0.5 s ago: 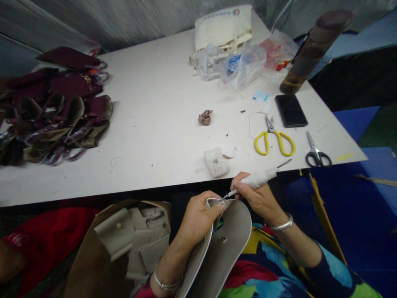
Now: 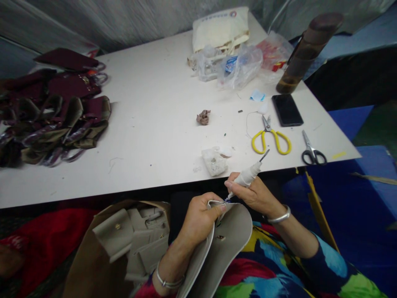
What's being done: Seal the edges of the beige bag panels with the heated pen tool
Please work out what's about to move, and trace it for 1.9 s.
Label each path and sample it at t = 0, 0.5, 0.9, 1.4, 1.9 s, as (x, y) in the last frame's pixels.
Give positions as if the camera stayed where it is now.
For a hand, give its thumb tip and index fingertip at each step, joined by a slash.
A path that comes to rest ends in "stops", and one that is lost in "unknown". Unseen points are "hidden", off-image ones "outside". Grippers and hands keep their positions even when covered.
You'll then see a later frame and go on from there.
white heated pen tool: (247, 176) (261, 186) (255, 173) (245, 168) (248, 173)
beige handbag: (217, 248) (213, 244) (206, 241) (203, 242) (207, 240)
left hand: (227, 207)/(224, 210) (221, 203)/(217, 206) (213, 197)/(207, 197) (211, 197)/(207, 197) (214, 199)/(210, 199)
right hand: (226, 183)/(231, 195) (238, 179)/(234, 189) (231, 165)/(231, 169) (225, 165)/(225, 167) (223, 178)/(225, 188)

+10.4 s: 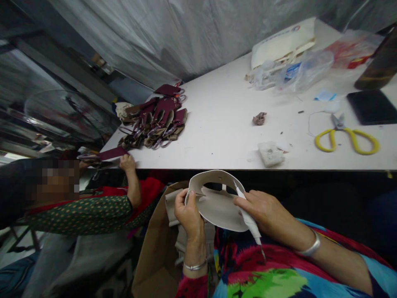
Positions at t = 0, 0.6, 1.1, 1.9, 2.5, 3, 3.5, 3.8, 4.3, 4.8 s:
white heated pen tool: (249, 220) (251, 207) (260, 211) (260, 199) (306, 214) (339, 171) (324, 158) (316, 156) (307, 153) (313, 163)
beige handbag: (217, 200) (213, 202) (208, 218) (227, 236) (196, 219) (243, 217) (276, 208) (269, 203) (265, 206) (268, 211)
left hand: (193, 191)/(189, 190) (190, 200)/(182, 198) unknown
right hand: (248, 209)/(239, 208) (244, 206)/(237, 196) (245, 206)/(243, 201) (250, 192)/(246, 185) (275, 202)/(268, 185) (303, 160)/(302, 161) (294, 152)/(295, 153) (288, 152)/(289, 153) (284, 150)/(285, 153) (287, 164)/(285, 171)

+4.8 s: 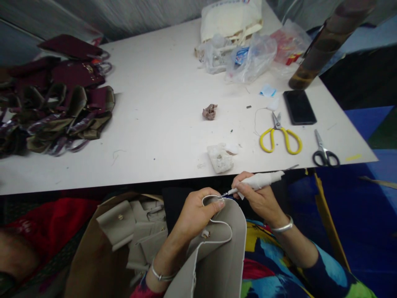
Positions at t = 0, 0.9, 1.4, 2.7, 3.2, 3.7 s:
white heated pen tool: (259, 180) (267, 182) (261, 162) (244, 176) (253, 221) (247, 215)
beige handbag: (215, 250) (216, 248) (200, 246) (200, 252) (197, 254) (205, 264)
left hand: (225, 202)/(222, 203) (226, 205)/(222, 207) (212, 198)/(207, 197) (214, 201)/(210, 198) (211, 200)/(206, 197) (214, 205)/(209, 204)
right hand: (235, 184)/(233, 188) (243, 179)/(240, 187) (238, 158)/(237, 162) (220, 181)/(223, 187) (220, 214)/(220, 214) (220, 203)/(218, 200)

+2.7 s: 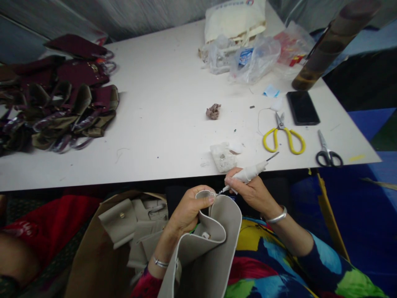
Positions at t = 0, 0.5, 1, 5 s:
white heated pen tool: (248, 174) (258, 218) (252, 213) hidden
beige handbag: (205, 248) (202, 250) (210, 260) hidden
left hand: (218, 198)/(214, 196) (215, 197)/(210, 195) (218, 203)/(213, 201) (154, 244)/(152, 242)
right hand: (225, 179)/(227, 184) (225, 211)/(225, 211) (225, 200)/(223, 197) unknown

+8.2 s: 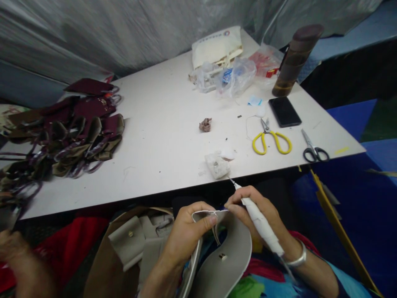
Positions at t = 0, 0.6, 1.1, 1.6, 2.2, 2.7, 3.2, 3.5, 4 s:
white heated pen tool: (261, 222) (260, 171) (254, 167) (242, 170) (253, 173) (249, 172) (261, 167) (252, 167) (242, 168)
beige handbag: (220, 255) (225, 229) (221, 221) (221, 223) (221, 231) (225, 235) (221, 229) (217, 228) (216, 230)
left hand: (220, 216)/(216, 217) (224, 196)/(220, 198) (222, 190)/(220, 193) (221, 190)/(220, 193) (226, 193)/(225, 195) (232, 198)/(231, 202) (225, 192)/(222, 195) (222, 189)/(219, 192) (218, 190)/(216, 192)
right hand: (231, 206)/(233, 202) (234, 166)/(238, 168) (230, 164)/(233, 167) (221, 168)/(226, 170) (232, 175)/(234, 183) (230, 177)/(238, 188) (237, 163)/(238, 170) (229, 164)/(231, 168) (222, 166)/(226, 170)

